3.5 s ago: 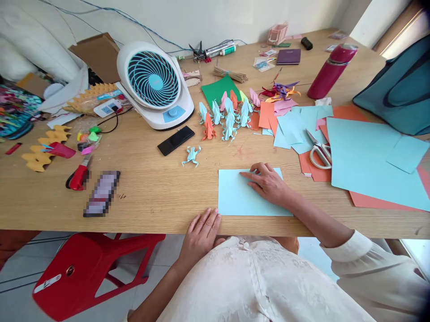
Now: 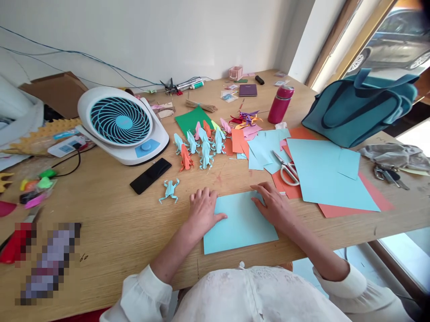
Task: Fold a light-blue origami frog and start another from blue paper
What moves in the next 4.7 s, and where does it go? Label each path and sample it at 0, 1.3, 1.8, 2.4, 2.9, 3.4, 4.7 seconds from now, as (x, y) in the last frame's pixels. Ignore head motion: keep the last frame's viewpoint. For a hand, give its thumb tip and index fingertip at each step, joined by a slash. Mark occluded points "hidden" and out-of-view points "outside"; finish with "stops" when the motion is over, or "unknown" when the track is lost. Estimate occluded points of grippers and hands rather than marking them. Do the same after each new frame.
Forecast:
folded light-blue paper sheet: (239, 221) (228, 198) (232, 165) (244, 167) (222, 137) (212, 138) (220, 142)
white-handled scissors: (286, 169) (295, 150) (274, 166) (288, 165) (282, 168) (266, 185) (269, 184)
left hand: (227, 216)/(218, 199) (218, 197)/(220, 193) (220, 176)/(221, 166) (234, 172)/(236, 165) (215, 141)/(213, 135) (204, 141)/(200, 137) (211, 144)/(207, 139)
right hand: (256, 197)/(251, 188) (296, 154)/(291, 155) (262, 172)/(263, 174) (264, 171)/(271, 166) (267, 172)/(265, 167) (274, 186)/(251, 197) (275, 182)/(252, 193)

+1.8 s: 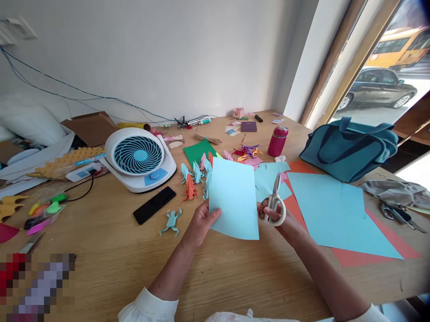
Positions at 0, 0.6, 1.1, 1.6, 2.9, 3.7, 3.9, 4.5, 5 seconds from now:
folded light-blue paper sheet: (234, 199) (245, 201) (225, 172) (216, 171) (223, 175) (218, 174) (218, 174) (218, 175) (224, 177)
white-handled scissors: (275, 201) (288, 202) (283, 204) (268, 223) stops
left hand: (222, 210)/(223, 199) (236, 207)/(238, 199) (218, 177)/(217, 169) (208, 174)/(205, 170) (214, 178)/(212, 172) (213, 178)/(209, 171) (212, 178)/(207, 170) (212, 178)/(209, 171) (219, 180)/(216, 174)
right hand: (263, 207)/(264, 209) (266, 207)/(272, 201) (269, 208)/(266, 202) (275, 224)/(253, 235) (277, 219)/(254, 230) (272, 225)/(256, 238) (273, 225)/(258, 240) (271, 224)/(256, 240) (273, 221)/(258, 235)

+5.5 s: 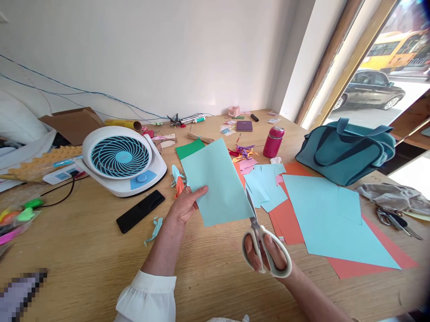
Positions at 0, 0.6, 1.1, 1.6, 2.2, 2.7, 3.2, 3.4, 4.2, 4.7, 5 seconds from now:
folded light-blue paper sheet: (217, 183) (218, 185) (213, 183) (216, 187) (215, 185) (218, 189) (218, 189) (217, 190) (197, 178) (230, 202) (227, 204)
white-handled scissors: (261, 238) (261, 238) (257, 242) (256, 239) (257, 240) (256, 237) (256, 237) (254, 237) (259, 241) (289, 203) (274, 198)
left hand: (209, 188)/(209, 179) (211, 188)/(209, 179) (204, 188)/(204, 177) (210, 190)/(209, 182) (210, 190)/(209, 181) (212, 192)/(212, 183) (211, 192)/(212, 184) (212, 193)/(212, 184) (193, 183)/(193, 177) (227, 203)/(227, 197) (226, 200)/(229, 200)
right hand: (265, 235)/(248, 251) (263, 235)/(250, 253) (261, 239)/(243, 255) (260, 237)/(244, 253) (259, 237)/(245, 253) (259, 235)/(244, 249) (259, 236)/(245, 250) (258, 235)/(242, 249) (262, 238)/(246, 257) (270, 202)/(273, 183) (263, 196)/(261, 194)

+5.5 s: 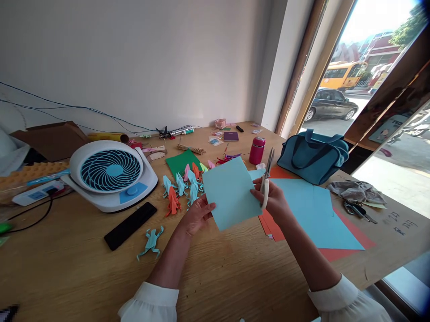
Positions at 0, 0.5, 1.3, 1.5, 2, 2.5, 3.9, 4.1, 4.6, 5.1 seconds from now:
folded light-blue paper sheet: (232, 192) (226, 189) (221, 192) (218, 191) (218, 264) (213, 271) (214, 273) (214, 271) (214, 273) (217, 229)
white-handled scissors: (266, 182) (263, 183) (262, 187) (258, 190) (254, 232) (249, 237) (228, 231) (237, 226) (236, 225) (258, 215)
left hand: (217, 203)/(219, 194) (220, 198)/(215, 189) (218, 196)/(213, 191) (213, 194)/(209, 187) (209, 252)/(195, 223) (227, 254)/(228, 236) (215, 299)/(221, 279) (206, 270)/(187, 253) (203, 266)/(183, 246) (211, 226)/(204, 214)
right hand: (250, 190)/(253, 185) (248, 191)/(250, 186) (245, 194)/(247, 190) (243, 196)/(244, 193) (249, 244)/(255, 245) (242, 247)/(245, 246) (231, 237)/(232, 233) (233, 234)/(235, 231) (231, 233)/(240, 234) (245, 222)/(249, 223)

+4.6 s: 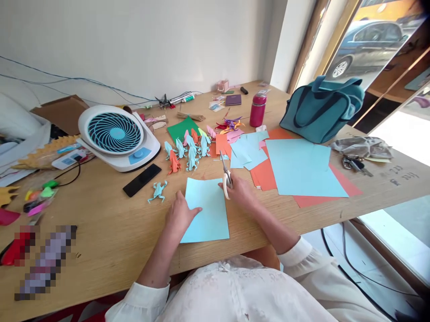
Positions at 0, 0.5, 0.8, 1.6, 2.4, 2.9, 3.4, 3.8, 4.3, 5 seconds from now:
folded light-blue paper sheet: (206, 210) (204, 176) (203, 163) (184, 133) (183, 138) stops
white-handled scissors: (226, 177) (244, 167) (238, 165) (231, 162) (223, 172) (223, 172) (220, 174) stops
left hand: (199, 207)/(182, 194) (199, 174)/(196, 167) (199, 162)/(199, 159) (179, 143)/(179, 141) (177, 144)/(180, 143) (179, 147)/(182, 145) unknown
right hand: (220, 183)/(229, 184) (231, 172)/(237, 175) (225, 172)/(231, 171) (229, 160)/(220, 169) (224, 168)/(215, 188) (224, 168)/(214, 189) (220, 170)/(213, 192) (223, 170)/(214, 190) (222, 169)/(211, 187) (222, 172)/(215, 190)

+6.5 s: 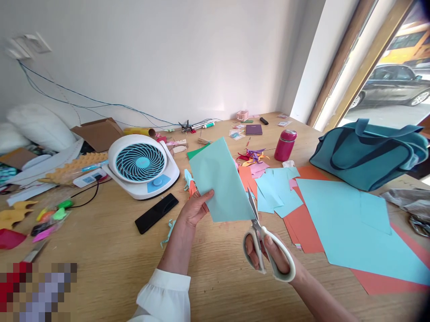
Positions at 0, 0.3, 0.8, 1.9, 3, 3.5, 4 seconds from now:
right hand: (264, 236)/(248, 255) (261, 237)/(247, 256) (259, 238)/(249, 255) (260, 235)/(251, 254) (263, 230)/(246, 247) (265, 227)/(243, 242) (262, 228)/(246, 244)

